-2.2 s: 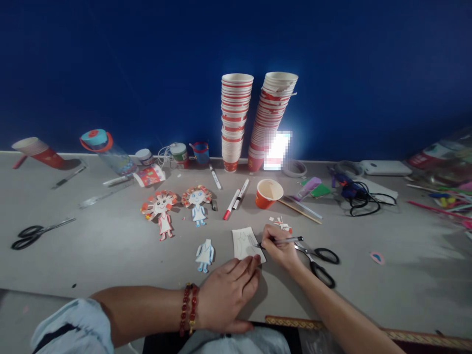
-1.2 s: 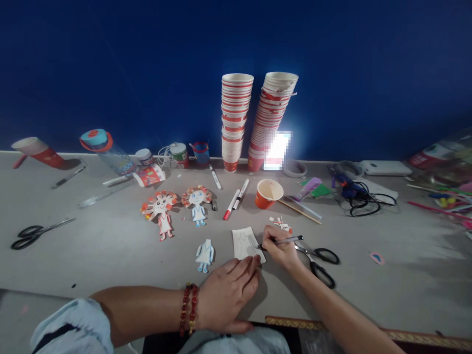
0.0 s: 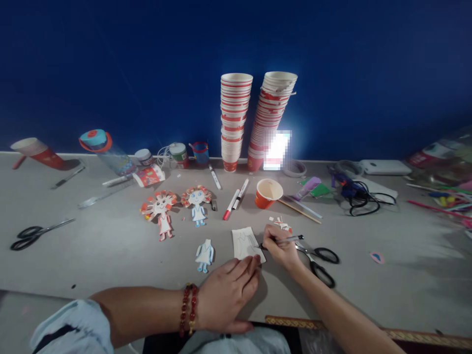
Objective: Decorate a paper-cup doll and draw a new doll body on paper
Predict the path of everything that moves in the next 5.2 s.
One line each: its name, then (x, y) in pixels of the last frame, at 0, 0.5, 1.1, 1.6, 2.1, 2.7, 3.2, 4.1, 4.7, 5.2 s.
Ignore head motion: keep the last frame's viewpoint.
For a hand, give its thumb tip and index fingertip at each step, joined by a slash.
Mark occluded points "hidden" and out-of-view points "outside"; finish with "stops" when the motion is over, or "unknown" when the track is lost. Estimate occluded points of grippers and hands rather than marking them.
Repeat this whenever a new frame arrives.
black ballpoint pen with clear barrel: (281, 241) (281, 241) (281, 241) (284, 240) (281, 238) (276, 239) (272, 239) (264, 241) stops
right hand: (265, 239)/(271, 246) (265, 237)/(270, 245) (264, 239)/(271, 246) (268, 238)/(271, 247) (263, 235)/(266, 238) (257, 234)/(259, 235) (254, 237)/(260, 239) (250, 240)/(253, 244) stops

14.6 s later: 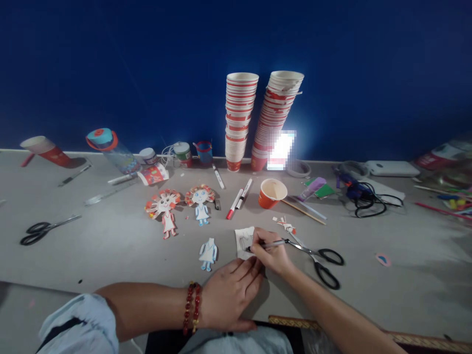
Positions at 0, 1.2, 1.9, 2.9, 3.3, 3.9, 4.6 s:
black ballpoint pen with clear barrel: (267, 245) (266, 245) (266, 245) (266, 244) (270, 244) (272, 237) (273, 237)
right hand: (254, 245)/(258, 250) (253, 245)/(257, 250) (252, 246)/(257, 250) (253, 245)/(257, 250) (256, 243)/(260, 249) (254, 232)/(254, 235) (256, 233)/(258, 233)

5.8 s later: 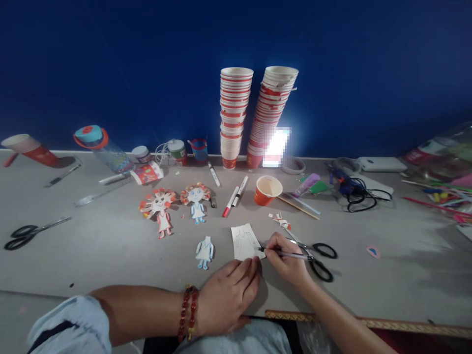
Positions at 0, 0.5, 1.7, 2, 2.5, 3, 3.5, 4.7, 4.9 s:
black ballpoint pen with clear barrel: (285, 254) (285, 254) (273, 257) stops
right hand: (268, 248)/(272, 255) (268, 248)/(273, 256) (258, 255)/(258, 257) (257, 256)/(259, 262) stops

